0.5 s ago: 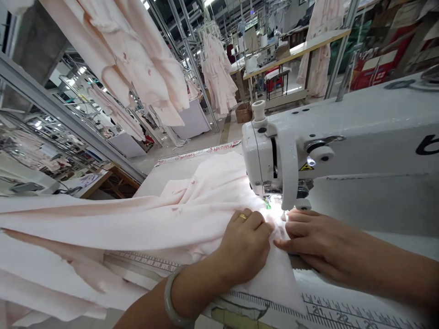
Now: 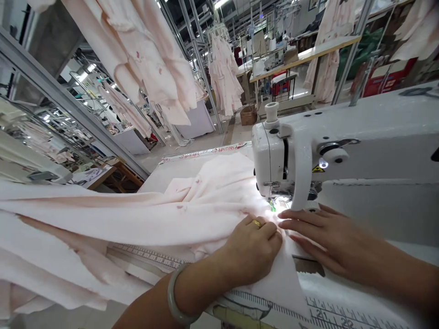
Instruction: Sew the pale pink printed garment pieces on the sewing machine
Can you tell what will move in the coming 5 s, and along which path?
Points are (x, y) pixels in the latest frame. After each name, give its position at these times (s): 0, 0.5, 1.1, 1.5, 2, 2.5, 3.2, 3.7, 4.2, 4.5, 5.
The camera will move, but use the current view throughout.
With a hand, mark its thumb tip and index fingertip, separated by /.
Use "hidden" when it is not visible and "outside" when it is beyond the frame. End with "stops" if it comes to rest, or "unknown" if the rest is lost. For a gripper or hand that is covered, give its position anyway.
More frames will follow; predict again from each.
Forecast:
large pale pink gathered garment panel: (192, 212) (192, 206) (193, 202) (193, 202) (193, 203) (192, 203) (194, 200) stops
left hand: (272, 239)/(274, 240) (267, 227)/(273, 227) (267, 225)/(270, 225) (270, 223)/(273, 225) (261, 230)/(269, 231) (275, 240)/(283, 238) (265, 232)/(271, 235) (273, 234)/(274, 237) (268, 225)/(275, 221) (267, 224)/(272, 223) (273, 228)/(273, 232)
right hand: (298, 233)/(279, 234) (292, 229)/(276, 224) (293, 237)/(286, 242) (287, 241)/(291, 253) (292, 261)/(271, 264) (294, 279)/(288, 293) (293, 267)/(282, 272) (295, 263)/(278, 270) (298, 229)/(280, 231) (292, 234)/(278, 237) (291, 237)/(284, 245)

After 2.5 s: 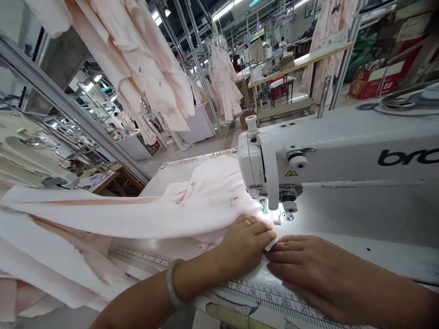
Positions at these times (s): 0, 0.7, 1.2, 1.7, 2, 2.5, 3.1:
left hand: (266, 240)/(274, 239) (256, 233)/(262, 235) (264, 234)/(266, 237) (260, 226)/(267, 222) (259, 225)/(264, 224) (264, 228)/(265, 233) (259, 235)/(267, 231)
right hand: (279, 275)/(275, 289) (278, 263)/(269, 269) (279, 260)/(265, 267) (284, 228)/(269, 231) (279, 233)/(268, 237) (278, 236)/(273, 245) (282, 227)/(274, 236)

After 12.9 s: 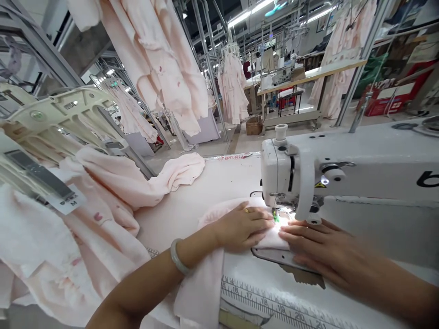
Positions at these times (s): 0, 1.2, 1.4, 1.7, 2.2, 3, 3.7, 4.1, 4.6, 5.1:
small pale pink printed sleeve piece: (213, 245) (213, 233) (212, 230) (211, 228) (209, 230) (200, 205) stops
small pale pink printed sleeve piece: hidden hidden hidden hidden hidden (248, 290) (255, 292) (256, 291) (247, 271) (249, 268)
left hand: (265, 236)/(274, 231) (263, 232)/(279, 237) (262, 225)/(276, 229) (255, 217)/(272, 223) (257, 213)/(269, 217) (267, 254)/(258, 244) (287, 234)/(259, 238) (271, 233)/(270, 230) (263, 233)/(277, 228) (262, 230)/(276, 228)
right hand: (295, 254)/(279, 241) (293, 252)/(272, 232) (293, 252)/(275, 229) (294, 245)/(282, 230) (294, 244)/(281, 226) (293, 252)/(279, 239) (281, 251)/(298, 256) (288, 253)/(277, 248) (287, 242)/(275, 233) (306, 242)/(280, 241)

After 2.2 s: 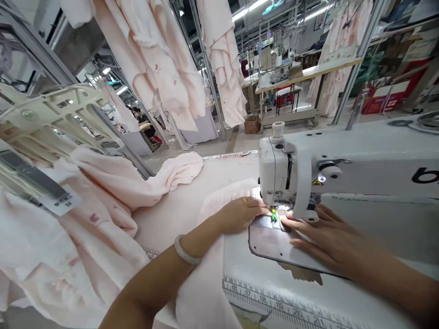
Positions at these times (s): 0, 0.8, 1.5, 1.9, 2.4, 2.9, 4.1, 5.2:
small pale pink printed sleeve piece: (208, 228) (199, 203) (199, 203) (199, 203) (199, 203) (199, 203) (199, 203) (160, 252)
small pale pink printed sleeve piece: hidden (247, 287) (254, 289) (255, 288) (246, 269) (248, 265) (242, 249) (237, 247)
left hand: (256, 211)/(267, 215) (265, 251)/(256, 241) (285, 231)/(257, 236) (269, 230)/(269, 228) (262, 230)/(275, 225) (260, 228)/(274, 226) (264, 227)/(272, 225) (210, 294)/(205, 295)
right hand: (292, 241)/(279, 224) (291, 249)/(277, 237) (280, 248)/(296, 252) (286, 250)/(276, 245) (286, 239)/(273, 231) (304, 239)/(278, 238) (288, 245)/(277, 230) (279, 293)/(256, 261)

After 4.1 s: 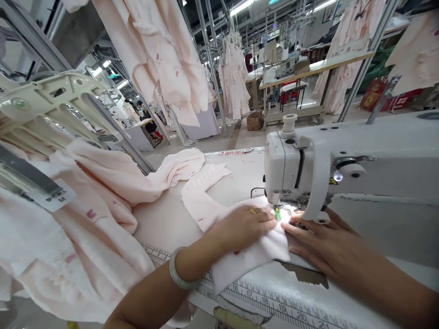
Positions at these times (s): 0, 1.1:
small pale pink printed sleeve piece: (200, 196) (158, 251)
left hand: (267, 226)/(275, 224) (210, 293)/(205, 293)
right hand: (293, 246)/(281, 230) (283, 296)/(259, 262)

